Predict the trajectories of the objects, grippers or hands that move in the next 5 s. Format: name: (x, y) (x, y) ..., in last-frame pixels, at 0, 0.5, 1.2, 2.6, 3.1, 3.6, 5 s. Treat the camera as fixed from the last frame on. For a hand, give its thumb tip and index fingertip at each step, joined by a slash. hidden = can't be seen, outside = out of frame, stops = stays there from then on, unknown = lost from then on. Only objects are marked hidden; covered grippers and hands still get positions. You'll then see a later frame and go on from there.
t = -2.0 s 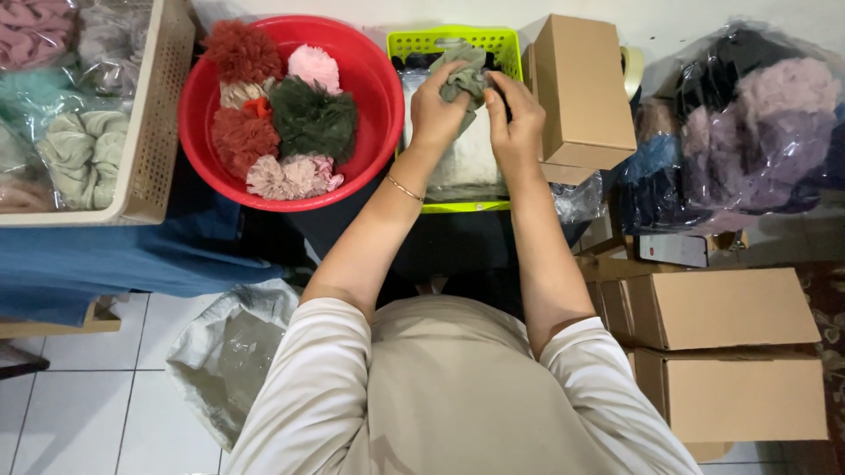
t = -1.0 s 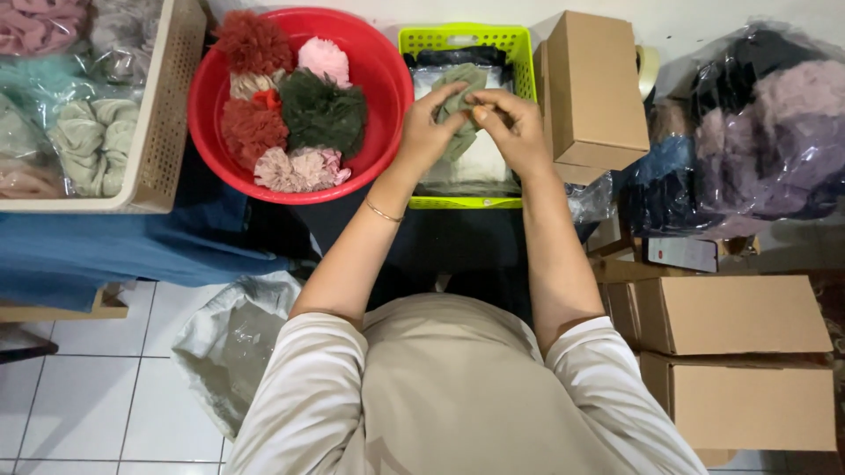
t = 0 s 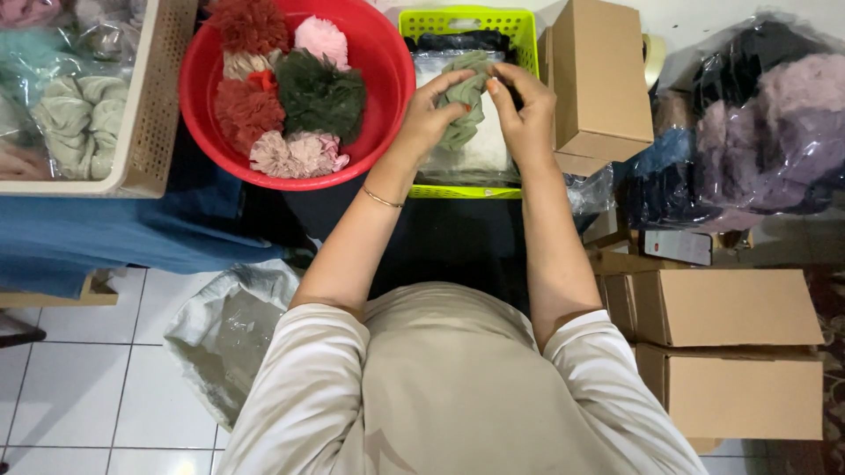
small black thread snips: (510, 92) (497, 104) (505, 97) hidden hidden hidden hidden
left hand: (469, 108)/(476, 73) (473, 105)/(474, 70) (468, 111)/(477, 74) (467, 113)/(462, 84) (468, 116)/(464, 73) (465, 118)/(471, 83) (458, 97)/(464, 65)
right hand: (491, 82)/(490, 67) (473, 98)/(471, 79) (484, 87)/(482, 73) (514, 70)/(506, 63) (509, 71)/(500, 60) (499, 75)/(490, 67) (476, 92)/(466, 85)

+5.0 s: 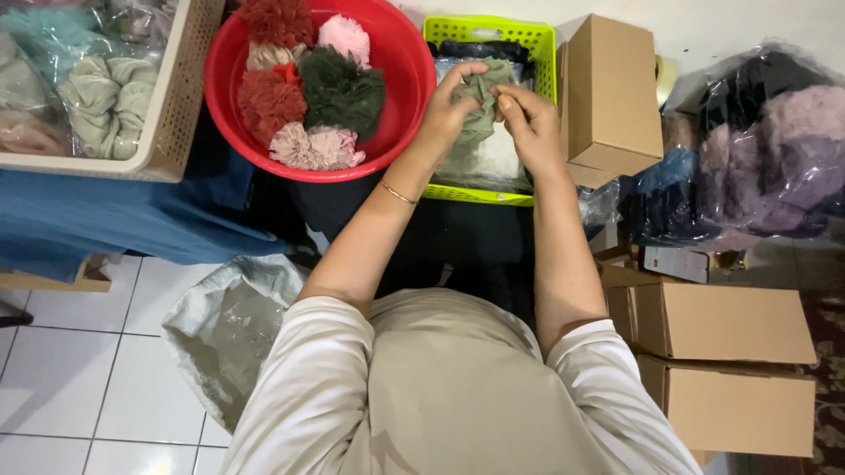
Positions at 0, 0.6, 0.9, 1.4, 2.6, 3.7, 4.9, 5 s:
left hand: (479, 102)/(488, 71) (473, 101)/(481, 64) (472, 89)/(483, 78) (485, 101)/(481, 68) (491, 97)/(481, 53) (491, 113)/(478, 50) (491, 97)/(491, 61) (494, 101)/(491, 66)
right hand: (501, 97)/(490, 91) (513, 92)/(500, 99) (498, 102)/(489, 96) (518, 90)/(509, 84) (510, 94)/(496, 89) (497, 99)/(491, 88) (506, 95)/(501, 85) (514, 92)/(511, 78)

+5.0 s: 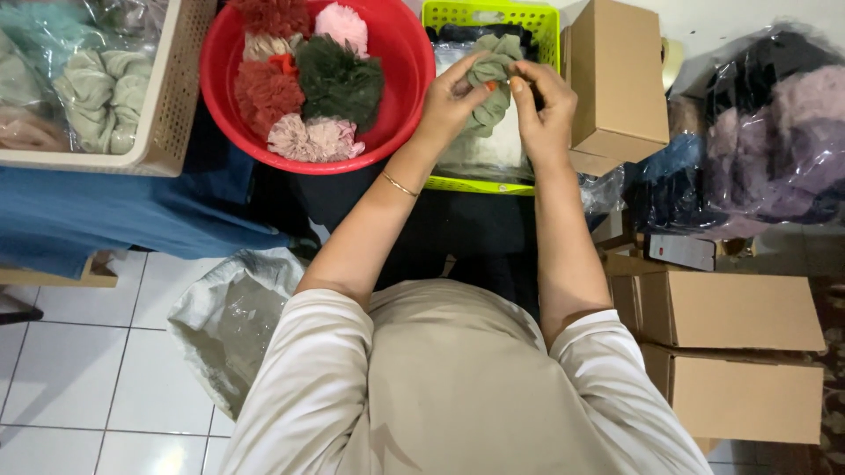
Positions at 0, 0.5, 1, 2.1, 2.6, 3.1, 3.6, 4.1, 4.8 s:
left hand: (495, 88)/(491, 52) (498, 108)/(496, 47) (492, 85)/(493, 52) (493, 88)/(490, 59) (493, 94)/(493, 72) (490, 85)/(484, 78) (494, 92)/(489, 71) (493, 96)/(487, 54) (492, 75)/(482, 70)
right hand: (514, 78)/(512, 64) (504, 83)/(497, 75) (505, 86)/(502, 70) (518, 80)/(510, 73) (541, 69)/(531, 59) (510, 86)/(501, 77) (505, 87)/(496, 85) (518, 78)/(512, 70) (499, 91)/(496, 80)

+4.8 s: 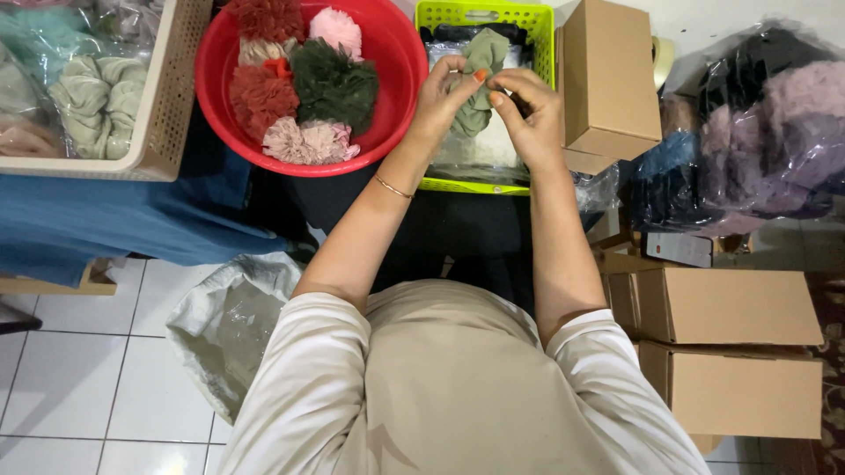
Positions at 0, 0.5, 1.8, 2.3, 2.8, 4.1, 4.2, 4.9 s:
left hand: (483, 77)/(473, 72) (483, 84)/(471, 84) (479, 94)/(473, 90) (483, 87)/(474, 84) (482, 83)/(470, 80) (470, 81)/(469, 87) (475, 86)/(467, 94) (478, 97)/(477, 74)
right hand: (489, 93)/(486, 81) (502, 85)/(497, 73) (488, 87)/(487, 66) (512, 80)/(511, 65) (506, 85)/(504, 67) (508, 81)/(506, 70) (508, 83)/(502, 71) (496, 89)/(496, 75)

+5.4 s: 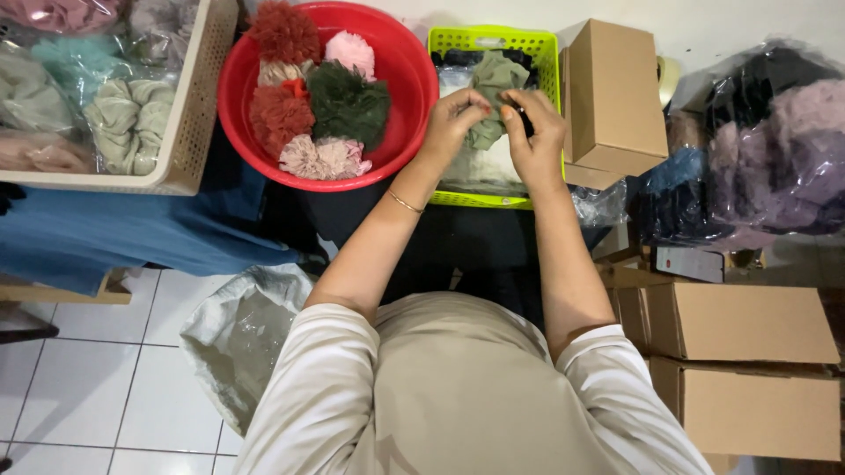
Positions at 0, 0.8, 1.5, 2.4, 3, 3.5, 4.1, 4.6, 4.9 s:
left hand: (490, 113)/(493, 104) (491, 110)/(475, 57) (495, 112)/(478, 60) (487, 102)/(480, 65) (489, 116)/(482, 64) (478, 87)/(471, 59) (492, 109)/(478, 62) (479, 85)/(476, 54) (497, 109)/(482, 61)
right hand: (507, 103)/(502, 92) (514, 106)/(506, 97) (503, 111)/(500, 99) (507, 111)/(504, 103) (510, 108)/(503, 102) (502, 114)/(499, 101) stops

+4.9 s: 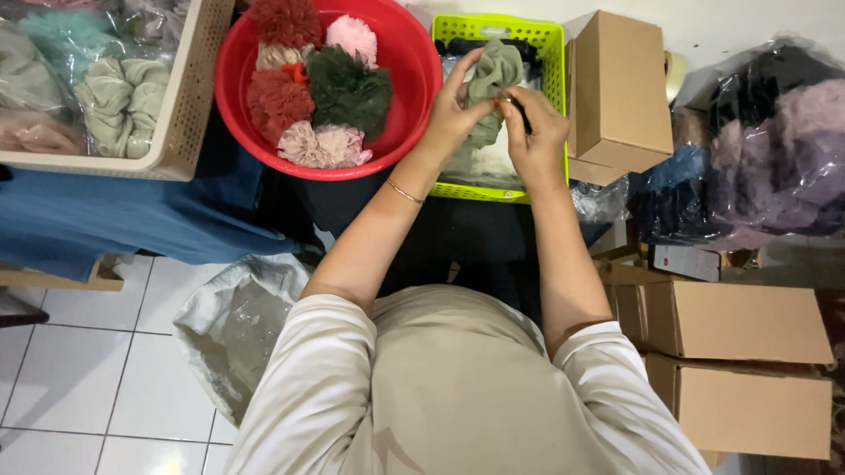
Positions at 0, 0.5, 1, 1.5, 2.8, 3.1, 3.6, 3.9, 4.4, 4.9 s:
sage green scrunchie: (491, 88) (487, 92) (479, 79) (483, 76) (558, 104) (557, 109) (557, 108) (558, 106) (566, 129) (501, 145)
small black thread snips: (520, 113) (548, 103) (535, 135) (481, 215) (472, 214) stops
clear plastic bag: (483, 154) (483, 154) (483, 154) (483, 154) (483, 154) (483, 154) (480, 141) (488, 120) (501, 120) (490, 100)
left hand: (502, 101)/(488, 51) (488, 87)/(492, 62) (463, 65)/(472, 54) (483, 64)/(484, 63) (457, 119)/(443, 123) (462, 125)/(456, 128) (489, 141)/(489, 116) (507, 133)/(508, 120) (491, 73)/(495, 79) (483, 34)/(482, 41)
right hand: (507, 103)/(502, 95) (527, 92)/(545, 60) (527, 125)/(528, 88) (504, 221)/(508, 223) (542, 105)/(565, 77) (553, 109)/(576, 81) (536, 119)/(584, 83) (535, 119)/(582, 83) (535, 151)/(563, 129) (522, 158)/(505, 136)

